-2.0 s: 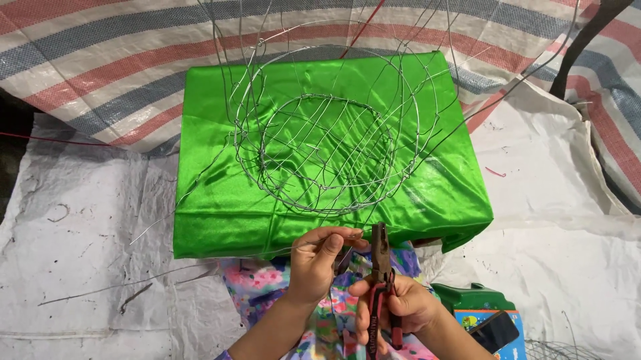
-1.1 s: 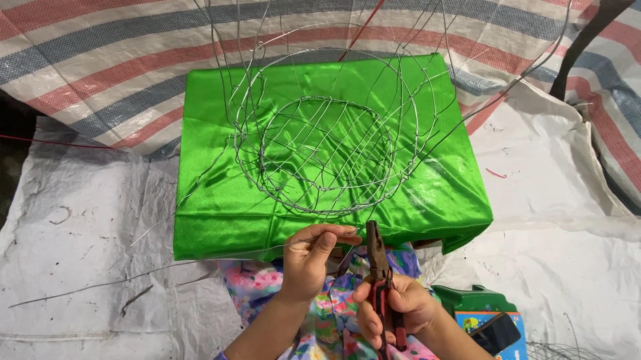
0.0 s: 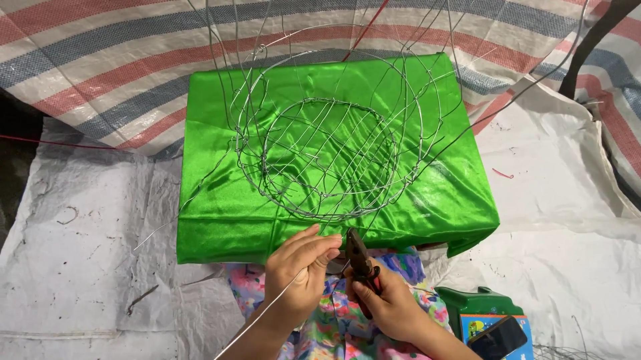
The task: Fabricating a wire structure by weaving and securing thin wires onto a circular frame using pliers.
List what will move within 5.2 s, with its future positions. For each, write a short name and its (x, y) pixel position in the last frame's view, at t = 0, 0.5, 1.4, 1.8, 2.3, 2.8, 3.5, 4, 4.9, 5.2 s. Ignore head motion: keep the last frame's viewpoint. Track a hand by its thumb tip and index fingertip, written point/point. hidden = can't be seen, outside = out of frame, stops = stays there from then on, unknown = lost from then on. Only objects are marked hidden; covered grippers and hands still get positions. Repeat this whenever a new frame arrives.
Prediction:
red and black pliers: (366, 275) (430, 250) (436, 196) (458, 204) (458, 204) (458, 204) (458, 204) (458, 204) (448, 206) (446, 206)
round wire basket frame: (330, 144) (330, 144) (330, 144) (321, 130) (305, 111) (311, 110) (313, 109) (311, 111) stops
long thin wire strand: (265, 311) (171, 296) (134, 224) (124, 219) (126, 154) (129, 72) hidden hidden (253, 16) (253, 23)
left hand: (336, 250)/(337, 241) (328, 236)/(327, 229) (315, 249)/(316, 251) (314, 246)/(314, 245) (315, 201)/(313, 202) (307, 179)/(301, 183) (305, 136)/(303, 137) (311, 132)/(304, 139) (298, 135)/(295, 140) (296, 133)/(294, 138)
right hand: (356, 286)/(346, 275) (429, 267)/(427, 263) (411, 213)/(417, 193) (382, 185)/(382, 173) (352, 137)/(355, 129) (346, 135)/(352, 128) (348, 140)/(350, 133) (347, 142)/(349, 136) (450, 214)/(467, 191) (442, 225)/(461, 199)

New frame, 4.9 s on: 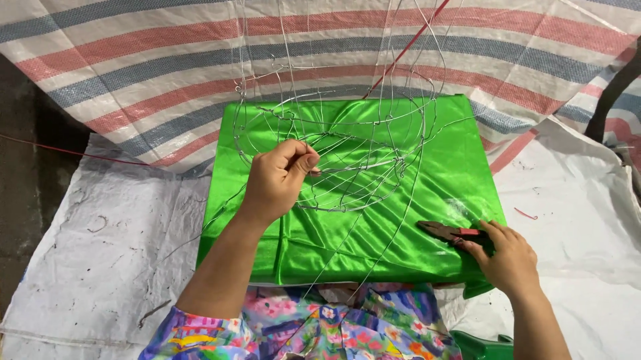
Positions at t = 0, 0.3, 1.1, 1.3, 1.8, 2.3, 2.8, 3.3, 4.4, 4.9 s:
red and black pliers: (463, 237) (461, 238) (363, 279) (350, 275) (408, 243) (431, 213) (427, 214) stops
round wire basket frame: (333, 143) (332, 142) (337, 148) (333, 149) (341, 146) (350, 141) (353, 142) stops
long thin wire strand: (287, 60) (287, 65) (314, 83) (294, 84) (345, 91) (399, 97) (420, 94) (441, 100) (452, 105) (462, 107)
left hand: (318, 158)/(315, 162) (317, 157)/(315, 161) (335, 161)/(330, 167) (325, 163)/(319, 170) (354, 163)/(349, 166) (392, 161)/(386, 169) (402, 167)/(394, 175) (403, 174)/(404, 179) (405, 180)/(404, 178) (406, 182)/(405, 179)
right hand: (464, 245)/(483, 224) (457, 256)/(477, 231) (364, 293)/(349, 283) (350, 297)/(338, 285) (414, 266)/(415, 220) (468, 235)/(434, 187) (460, 237)/(422, 190) (461, 234)/(420, 190) (451, 224)/(423, 187) (447, 218)/(430, 194)

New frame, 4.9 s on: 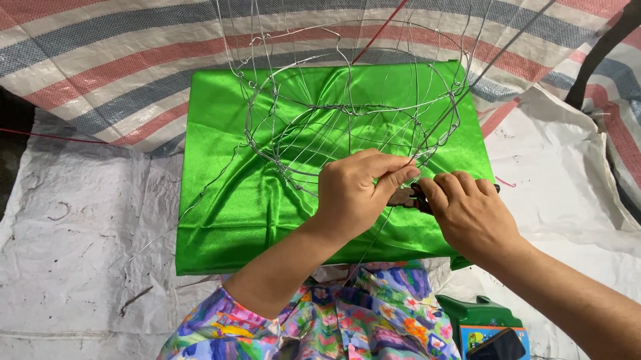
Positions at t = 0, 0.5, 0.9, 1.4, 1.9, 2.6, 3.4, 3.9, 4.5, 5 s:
red and black pliers: (421, 197) (419, 201) (423, 201) (424, 201) (429, 217) (386, 291) (375, 253) (375, 253) (372, 251) (371, 247)
long thin wire strand: (479, 78) (451, 76) (431, 76) (426, 78) (437, 78) (354, 77) (308, 94) (318, 103) (321, 100) (387, 99)
left hand: (411, 166)/(410, 163) (406, 161)/(401, 167) (406, 162)/(398, 171) (403, 168)/(400, 164) (405, 170)/(401, 165) (360, 158)/(364, 157) (344, 183)/(346, 183) (350, 188)/(352, 183) (339, 185)/(348, 184) (323, 204)/(341, 198)
right hand: (442, 199)/(425, 174) (436, 195)/(425, 180) (453, 192)/(429, 175) (445, 210)/(431, 173) (436, 228)/(422, 196) (389, 316)/(365, 296) (379, 269)/(368, 272) (372, 273)/(360, 272) (375, 266)/(356, 269) (376, 260)/(359, 266)

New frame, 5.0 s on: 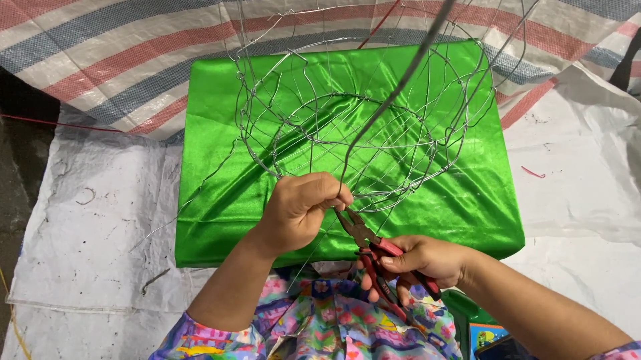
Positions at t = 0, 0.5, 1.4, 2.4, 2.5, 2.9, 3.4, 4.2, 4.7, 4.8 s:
red and black pliers: (376, 251) (374, 252) (377, 255) (469, 194) (464, 197) (454, 233) stops
long thin wire strand: (396, 92) (426, 96) (357, 85) outside outside (396, 4) (378, 128) (398, 153) (520, 105) (527, 109)
left hand: (326, 205)/(343, 200) (323, 208)/(342, 203) (338, 199)/(349, 193) (353, 179)/(358, 174) (355, 178)/(359, 173) (356, 179)/(357, 177) (368, 197)/(371, 195) (372, 231)/(363, 226) (381, 253)/(376, 252) (381, 253)/(374, 254)
right hand: (383, 262)/(366, 267) (377, 262)/(361, 270) (372, 262)/(368, 275) (462, 201)/(483, 180) (458, 203)/(481, 178) (458, 196)/(472, 163) (359, 67)/(346, 48) (381, 76)/(376, 55) (386, 210)/(389, 193) (374, 236)/(379, 217)

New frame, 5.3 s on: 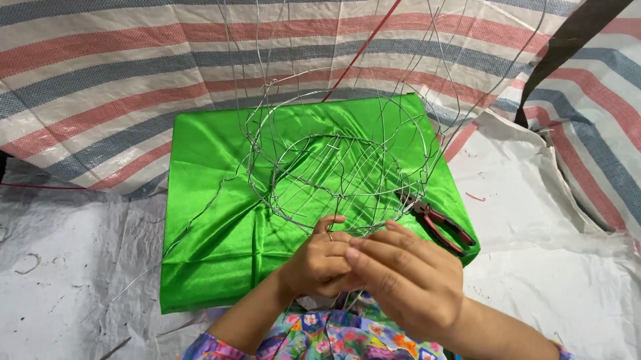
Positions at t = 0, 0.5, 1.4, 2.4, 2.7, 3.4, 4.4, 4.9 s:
long thin wire strand: (403, 227) (351, 296) (375, 212) (350, 262) (357, 245) hidden (405, 280) (382, 238)
left hand: (366, 272)/(354, 279) (362, 277)/(358, 274) (368, 229)/(357, 226) (367, 210)/(355, 211) (368, 207)/(357, 211) (371, 189)/(358, 199) (369, 213)/(380, 178) (367, 213)/(391, 187)
right hand: (352, 275)/(347, 254) (367, 270)/(368, 259) (386, 180)/(389, 152) (354, 236)/(367, 247) (343, 267)/(352, 280) (390, 265)/(387, 255) (372, 253)/(367, 244) (381, 251)/(373, 248)

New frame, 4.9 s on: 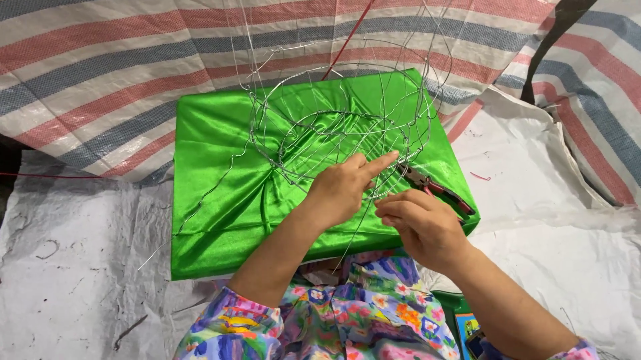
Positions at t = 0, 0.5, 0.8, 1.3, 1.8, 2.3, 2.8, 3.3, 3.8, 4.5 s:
long thin wire strand: (386, 200) (464, 217) (479, 235) (472, 227) (411, 97) (395, 97) (373, 104) (382, 96) (380, 88) (364, 99)
left hand: (372, 182)/(394, 154) (380, 175)/(379, 139) (380, 167)/(373, 145) (374, 152)/(365, 155) (377, 163)/(380, 155) (378, 167)/(373, 157) (389, 176)/(378, 176) (388, 177)/(389, 164) (379, 172)/(381, 163) (379, 176)/(379, 160)
right hand: (385, 212)/(378, 210) (421, 208)/(405, 209) (431, 229)/(413, 230) (519, 237)/(490, 244) outside/(448, 11) outside/(431, 6) outside/(391, 23) outside/(408, 24) (390, 13)/(378, 17) (362, 201)/(358, 207)

